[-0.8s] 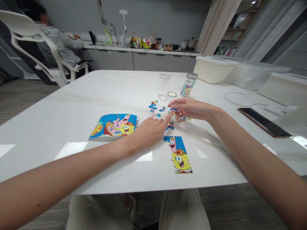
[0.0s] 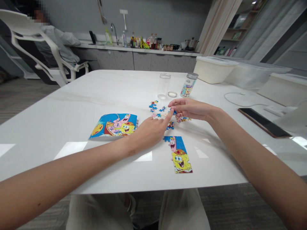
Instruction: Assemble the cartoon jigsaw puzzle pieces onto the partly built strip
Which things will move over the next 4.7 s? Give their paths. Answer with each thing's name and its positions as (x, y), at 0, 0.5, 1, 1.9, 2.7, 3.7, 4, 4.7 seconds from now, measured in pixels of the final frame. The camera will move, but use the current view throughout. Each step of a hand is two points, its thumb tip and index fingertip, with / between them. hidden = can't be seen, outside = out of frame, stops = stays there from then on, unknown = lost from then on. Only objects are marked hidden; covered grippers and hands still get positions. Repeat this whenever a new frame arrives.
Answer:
left hand: (159, 127)/(173, 108) (160, 126)/(169, 106) (160, 126)/(170, 107) (160, 126)/(170, 107) (160, 127)/(170, 107) (159, 126)/(167, 114) stops

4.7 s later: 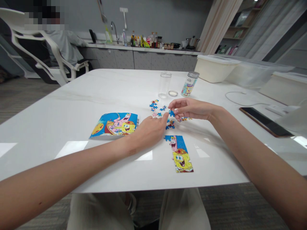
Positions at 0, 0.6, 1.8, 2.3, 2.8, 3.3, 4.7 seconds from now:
left hand: (159, 126)/(167, 114) (161, 126)/(166, 116) (162, 126)/(166, 117) (162, 126)/(166, 117) (161, 126)/(165, 120) (162, 126)/(166, 119) (161, 126)/(164, 122)
right hand: (174, 114)/(170, 110) (174, 113)/(170, 111) (173, 113)/(169, 112) (173, 113)/(169, 112) (173, 113)/(168, 113) (173, 114)/(169, 113) (172, 108)/(169, 108)

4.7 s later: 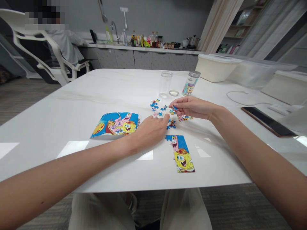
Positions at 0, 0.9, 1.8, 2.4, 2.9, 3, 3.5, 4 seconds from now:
small blue puzzle piece: (175, 108) (174, 112) (189, 107) (189, 108) hidden hidden hidden hidden
left hand: (162, 125)/(165, 122) (158, 126)/(161, 127) (147, 125)/(152, 125) (147, 125)/(152, 125) (148, 126)/(153, 127) (148, 126)/(152, 127) (148, 126)/(153, 127) (147, 126)/(155, 121)
right hand: (173, 107)/(170, 108) (175, 114)/(172, 111) (192, 108)/(187, 108) (191, 107)/(186, 108) (190, 109)/(189, 112) (190, 109)/(188, 112) (185, 114)/(183, 113) (177, 112)/(172, 110)

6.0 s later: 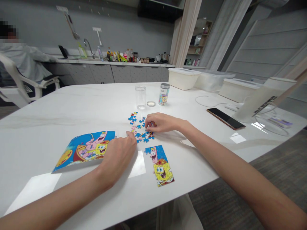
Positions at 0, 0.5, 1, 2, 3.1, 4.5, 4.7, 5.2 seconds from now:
small blue puzzle piece: (146, 140) (146, 140) (146, 140) (149, 134) stops
right hand: (149, 130)/(147, 130) (149, 135)/(147, 134) (147, 136)/(147, 135) (155, 133)/(149, 136) (153, 135)/(149, 135) (153, 136)/(150, 135) (153, 136)/(152, 133) (153, 136)/(154, 134)

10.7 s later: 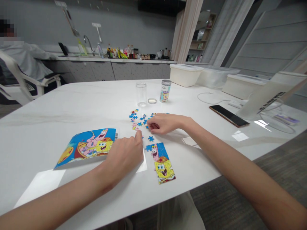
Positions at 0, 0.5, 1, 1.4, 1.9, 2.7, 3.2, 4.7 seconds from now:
blue and pink puzzle piece: (141, 137) (141, 137) (141, 137) (145, 138) (149, 145) (149, 151) (148, 150) (147, 154)
left hand: (137, 141)/(136, 139) (137, 140)/(134, 136) (138, 140)/(135, 137) (137, 140)/(137, 138) (157, 178)/(149, 179) (162, 189)/(152, 183) (162, 189)/(152, 182) (166, 193)/(162, 182)
right hand: (154, 132)/(155, 132) (154, 132)/(155, 132) (152, 136)/(153, 134) (147, 140)/(147, 140) (150, 144)/(149, 147) (153, 147)/(150, 152) (151, 150)/(146, 153) (149, 154)/(147, 156)

